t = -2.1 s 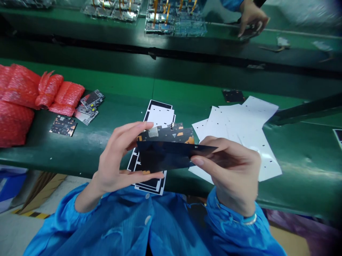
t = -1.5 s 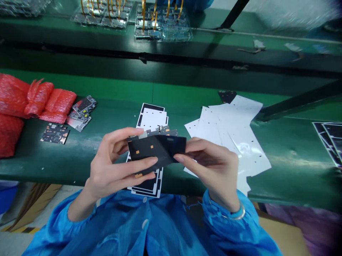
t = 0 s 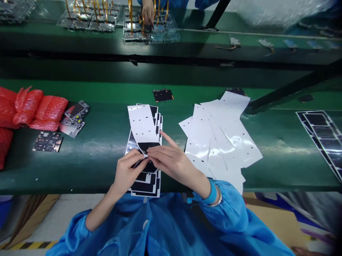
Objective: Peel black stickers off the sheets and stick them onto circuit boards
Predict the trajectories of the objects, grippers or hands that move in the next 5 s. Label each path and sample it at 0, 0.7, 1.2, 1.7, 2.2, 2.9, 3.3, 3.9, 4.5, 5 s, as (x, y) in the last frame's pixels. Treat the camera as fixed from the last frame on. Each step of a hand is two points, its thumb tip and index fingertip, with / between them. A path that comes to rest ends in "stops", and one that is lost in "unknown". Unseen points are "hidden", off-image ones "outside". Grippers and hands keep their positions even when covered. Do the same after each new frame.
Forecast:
dark circuit board: (77, 111) (77, 111) (77, 111) (111, 129) (111, 129) hidden hidden hidden (152, 146) (160, 94)
black sticker: (149, 148) (142, 148) (151, 144) (161, 139) (168, 140) (151, 172) (155, 168) (159, 163) (157, 151) (160, 94)
white sticker backing sheet: (145, 134) (137, 140) stops
left hand: (148, 159)/(149, 162) (145, 160)/(147, 149) (104, 129)/(99, 116) (104, 133)/(106, 128) (115, 138)/(97, 117) (151, 188)/(111, 121) (153, 189)/(114, 115) (151, 186)/(130, 121) (145, 168)/(154, 157) (149, 119)/(148, 98)
right hand: (151, 158)/(144, 160) (154, 156)/(148, 156) (162, 145)/(164, 147) (172, 146)/(174, 145) (178, 143)/(185, 144) (170, 163)/(179, 167) (174, 166)/(183, 168) (177, 161)/(188, 164) (177, 156)/(173, 159) (144, 172)/(138, 149)

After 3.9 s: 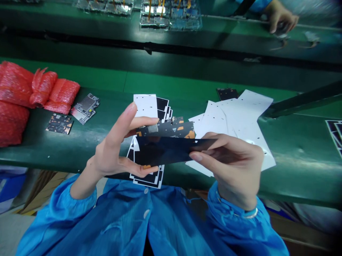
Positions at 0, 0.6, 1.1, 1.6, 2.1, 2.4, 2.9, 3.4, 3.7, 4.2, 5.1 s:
dark circuit board: (167, 131) (163, 132) (295, 84) stops
dark circuit board: (86, 106) (86, 106) (86, 106) (86, 106) (86, 106) (86, 106) (86, 106) (86, 106) (86, 106) (127, 120) (152, 128)
black sticker: (171, 150) (162, 141) (280, 89) stops
black sticker: (147, 159) (147, 159) (147, 159) (155, 141) (157, 141) (154, 145) (168, 140) (147, 145) (154, 139) (165, 137) (156, 146)
white sticker backing sheet: (146, 109) (146, 109) (146, 109) (155, 117) (167, 115) (160, 118) (155, 126) (150, 127) stops
left hand: (158, 173)/(144, 105) (152, 157)/(162, 146) (158, 111)/(160, 88) (140, 149)/(142, 151) (147, 151)/(147, 154) (148, 153)/(150, 156) (137, 157)/(131, 166) (152, 163)/(157, 150) (133, 141)/(129, 127) (120, 127)/(124, 121) (151, 162)/(141, 115)
right hand: (187, 152)/(199, 156) (187, 148)/(182, 150) (147, 163)/(144, 140) (154, 149)/(155, 128) (153, 151)/(149, 150) (155, 153)/(150, 155) (182, 135)/(181, 137) (167, 142)/(166, 131) (164, 139)/(169, 144) (177, 138)/(179, 141) (174, 141)/(182, 148)

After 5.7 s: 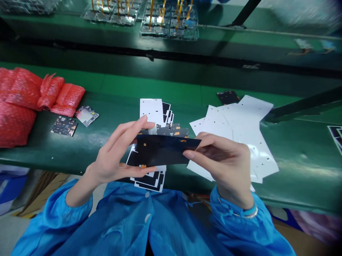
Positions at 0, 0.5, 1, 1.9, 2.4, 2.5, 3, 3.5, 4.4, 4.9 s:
dark circuit board: (165, 132) (172, 132) (171, 132) (191, 85) stops
dark circuit board: (87, 116) (87, 116) (87, 116) (87, 116) (87, 116) (87, 116) (87, 116) (87, 116) (87, 116) (119, 129)
black sticker: (166, 150) (169, 151) (166, 146) (191, 85) stops
black sticker: hidden hidden hidden (155, 110) (151, 119) (151, 117) (163, 117) (162, 121) (154, 141) (168, 131)
black sticker: hidden hidden hidden (152, 124) (151, 133) (152, 131) (160, 137) (164, 141) (154, 136) (150, 134)
white sticker backing sheet: (152, 116) (152, 116) (152, 116) (201, 135) (213, 132) stops
sheet of black stickers: hidden hidden hidden (148, 143) (153, 151) (154, 149) (160, 152) (161, 155) (152, 153) (152, 153)
left hand: (155, 169)/(151, 118) (155, 171)/(155, 121) (155, 162)/(165, 151) (145, 150)/(148, 134) (150, 162)/(151, 145) (150, 157)/(150, 141) (158, 131)/(154, 134) (166, 135)/(165, 138) (162, 156)/(163, 138) (124, 137)/(123, 127)
right hand: (181, 152)/(192, 156) (185, 154)/(199, 158) (183, 149)/(186, 155) (181, 163)/(188, 140) (152, 135)/(153, 110) (152, 132)/(152, 113) (163, 132)/(157, 122) (169, 133)/(162, 135) (168, 136)/(170, 136) (177, 136)/(180, 137)

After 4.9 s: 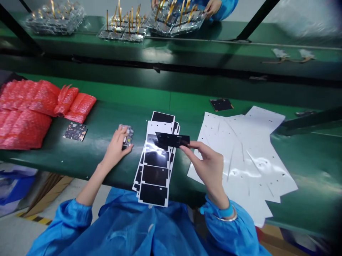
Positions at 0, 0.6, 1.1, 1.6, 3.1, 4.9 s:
dark circuit board: (126, 136) (121, 135) (164, 138) (167, 136) (189, 97) (189, 97)
black sticker: (173, 140) (177, 139) (161, 153) (170, 152) (189, 97) (189, 97)
black sticker: (155, 143) (155, 143) (155, 143) (155, 143) (155, 143) (183, 134)
left hand: (130, 144)/(128, 134) (122, 144)/(114, 127) (160, 168)/(143, 119) (160, 174)/(141, 122) (176, 117)/(176, 94) (153, 155)/(154, 150)
right hand: (182, 146)/(185, 147) (185, 146)/(188, 147) (175, 153)/(181, 160) (182, 156)/(192, 162) (154, 168)/(161, 139) (188, 142)/(187, 141)

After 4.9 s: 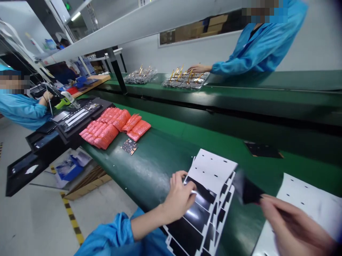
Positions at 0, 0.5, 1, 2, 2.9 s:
dark circuit board: (129, 146) (129, 146) (130, 145) (175, 171) (234, 191)
black sticker: (248, 189) (209, 196) (228, 191) (243, 204) (231, 211)
left hand: (196, 196)/(199, 191) (211, 218)/(211, 204) (149, 153)/(146, 144) (169, 176)/(174, 162) (219, 235)/(220, 175)
right hand: (256, 203)/(255, 202) (224, 200)/(227, 203) (246, 207)/(244, 206) (263, 214)/(271, 224) (264, 229)/(281, 244)

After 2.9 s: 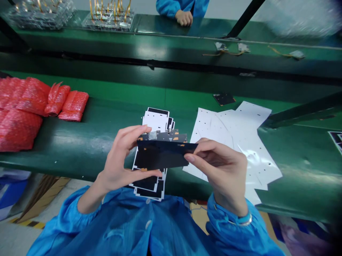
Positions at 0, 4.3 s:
dark circuit board: (163, 137) (296, 84)
black sticker: (165, 154) (296, 84)
right hand: (183, 154)/(191, 159) (189, 158)/(184, 154)

